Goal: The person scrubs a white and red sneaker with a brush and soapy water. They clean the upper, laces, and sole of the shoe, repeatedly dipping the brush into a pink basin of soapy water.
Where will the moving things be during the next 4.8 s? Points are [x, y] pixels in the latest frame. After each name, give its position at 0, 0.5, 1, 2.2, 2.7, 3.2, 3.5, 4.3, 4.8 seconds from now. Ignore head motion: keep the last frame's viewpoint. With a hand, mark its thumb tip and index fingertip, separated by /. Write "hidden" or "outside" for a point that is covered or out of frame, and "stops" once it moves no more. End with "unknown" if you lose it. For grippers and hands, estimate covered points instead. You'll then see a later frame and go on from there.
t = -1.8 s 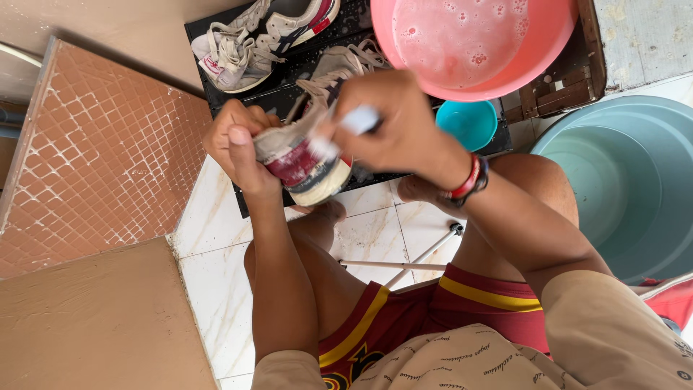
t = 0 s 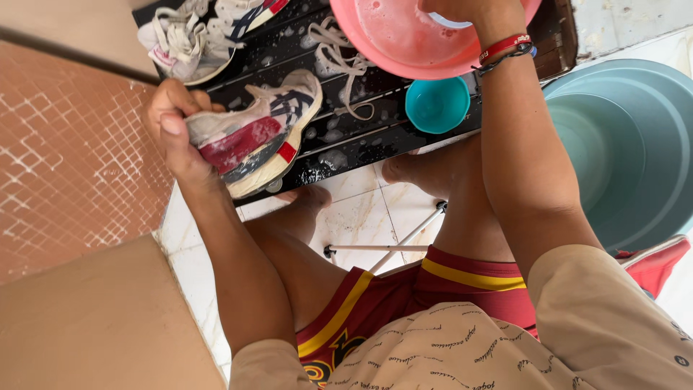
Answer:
white and red unlaced sneaker: [258, 132] [248, 131] [242, 129] [236, 132] [238, 126] [238, 126] [228, 124] [222, 125] [240, 123]
light blue scrub brush: hidden hidden [308, 47] [273, 137] [287, 117] [288, 115] [256, 142] [258, 136] [294, 104]
left hand: [172, 119]/[195, 116] [177, 87]/[163, 98] [149, 83]/[156, 100] [175, 79]/[156, 91] [162, 78]/[146, 92] [163, 78]/[147, 91] [170, 76]/[153, 88] [168, 77]/[155, 90] [156, 74]/[144, 90]

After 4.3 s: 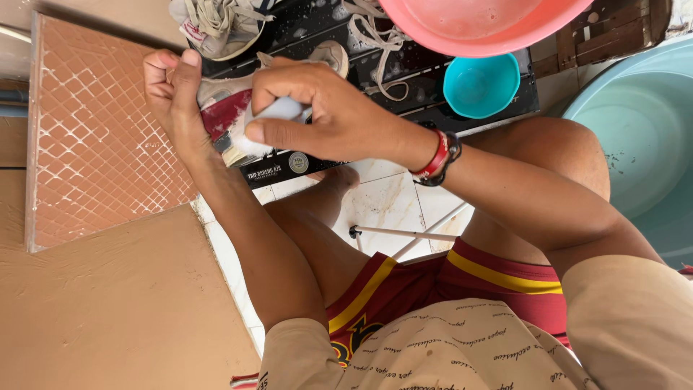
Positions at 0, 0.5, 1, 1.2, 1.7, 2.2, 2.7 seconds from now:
white and red unlaced sneaker: [245, 104] [263, 102] [263, 101] [265, 100] [254, 108] [268, 78] [261, 98]
light blue scrub brush: [273, 119] [318, 83] [316, 85] [328, 70] [287, 105] [260, 158] [282, 145]
left hand: [191, 53]/[178, 67] [179, 50]/[168, 67] [184, 50]/[171, 64] [183, 48]/[170, 62] [194, 52]/[178, 63] [210, 46]/[193, 57] [210, 47]/[190, 60]
right hand: [249, 124]/[276, 126] [303, 88]/[324, 87] [296, 99]/[320, 96] [313, 72]/[330, 69] [268, 115]/[293, 116] [233, 171]/[259, 162] [260, 151]/[284, 150]

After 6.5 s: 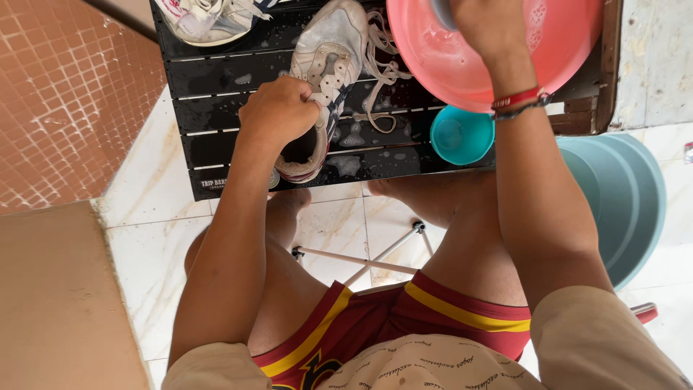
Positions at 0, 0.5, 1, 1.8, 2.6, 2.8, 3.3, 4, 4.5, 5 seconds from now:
white and red unlaced sneaker: [325, 87] [318, 103] [318, 99] [320, 105] [320, 104] [321, 88] [318, 84] [320, 105] [317, 99] [340, 84]
light blue scrub brush: hidden [339, 52] [330, 76] [339, 46] [339, 44] [315, 107] [319, 118] [328, 74] [325, 101] [484, 20]
left hand: [302, 111]/[298, 116] [317, 115]/[313, 114] [325, 120]/[287, 96] [320, 127]/[297, 102] [316, 131]/[297, 98] [308, 130]/[299, 97] [311, 133]/[296, 81] [315, 131]/[297, 103] [312, 133]/[296, 94] [365, 105]/[305, 52]

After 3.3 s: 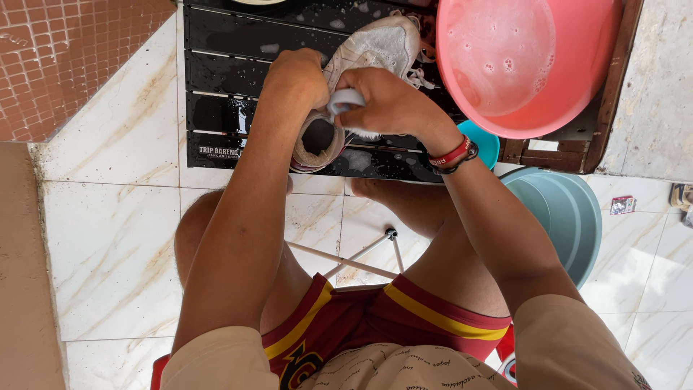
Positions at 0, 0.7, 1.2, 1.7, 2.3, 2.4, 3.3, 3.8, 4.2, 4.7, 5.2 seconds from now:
white and red unlaced sneaker: [344, 69] [343, 91] [342, 83] [371, 73] [376, 72] [375, 65] [386, 47] [426, 60] [406, 78] [406, 79] [389, 70]
light blue scrub brush: [346, 103] [362, 61] [356, 87] [516, 46] [491, 62] [485, 62] [528, 10] [476, 95] [440, 90] [486, 60] [457, 85]
left hand: [329, 117]/[320, 61] [333, 115]/[318, 83] [332, 116]/[319, 74] [392, 100]/[343, 33] [390, 84]/[382, 20] [394, 83]/outside [366, 28]/outside [432, 77]/outside [380, 27]/[445, 12] [376, 12]/[444, 8] [376, 2]/outside
right hand: [340, 115]/[340, 101] [355, 84]/[362, 61] [354, 104]/[355, 86] [522, 23]/[533, 16] [490, 43]/[489, 47] [484, 45]/[484, 51] outside [460, 94]/[503, 44] [415, 94]/[455, 44] [440, 70]/[495, 26] [430, 81]/[470, 34]

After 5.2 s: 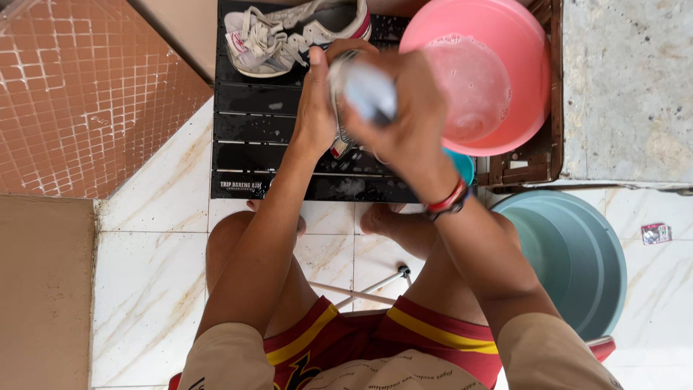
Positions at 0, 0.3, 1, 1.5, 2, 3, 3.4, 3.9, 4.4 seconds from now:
white and red unlaced sneaker: [340, 97] [341, 93] [355, 79] [365, 111] [356, 78] [329, 95] [328, 93] [328, 80] [338, 80]
light blue scrub brush: [365, 91] [355, 105] [373, 104] [395, 65] [363, 112] [381, 67] [384, 69] [353, 114] [339, 131]
left hand: [315, 53]/[361, 47] [316, 59]/[371, 69] [332, 60]/[378, 72] [338, 73]/[384, 70] [330, 64]/[376, 73] [293, 66]/[287, 43] [290, 62]/[289, 41] [285, 52]/[286, 37] [294, 35]/[344, 46]
right hand: [347, 90]/[364, 59] [342, 97]/[349, 65] [360, 105]/[370, 75] [373, 81]/[380, 47] [347, 113]/[356, 86] [357, 77]/[380, 46] [356, 82]/[377, 50] [333, 117]/[357, 90] [324, 133]/[340, 111]

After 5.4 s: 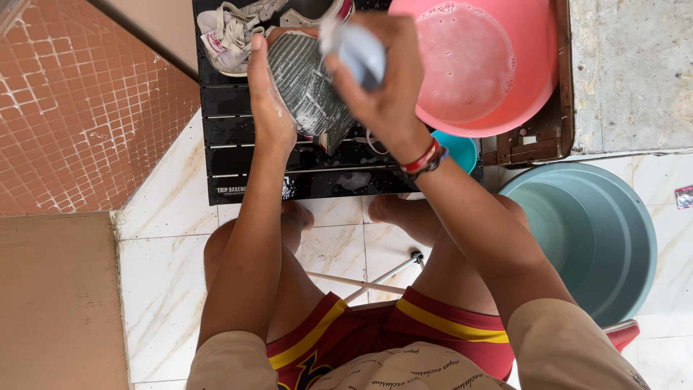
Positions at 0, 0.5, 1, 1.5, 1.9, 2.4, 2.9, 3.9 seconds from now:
white and red unlaced sneaker: [310, 89] [305, 87] [292, 78] [289, 78] [308, 88] [311, 92] [309, 90] [294, 84]
light blue scrub brush: [354, 52] [353, 56] [334, 86] [338, 85] [357, 57] [361, 44] [367, 40] [337, 82]
left hand: [256, 42]/[312, 38] [245, 37]/[280, 26] [243, 31]/[300, 30] [242, 31]/[265, 21] [256, 30]/[296, 34] [254, 36]/[304, 40] [256, 36]/[292, 36] [237, 44]/[272, 31]
right hand: [326, 67]/[345, 38] [328, 67]/[356, 31] [318, 99]/[333, 68] [317, 103]/[330, 76] [331, 60]/[360, 29] [335, 53]/[361, 20] [338, 47]/[364, 20] [316, 95]/[336, 52]

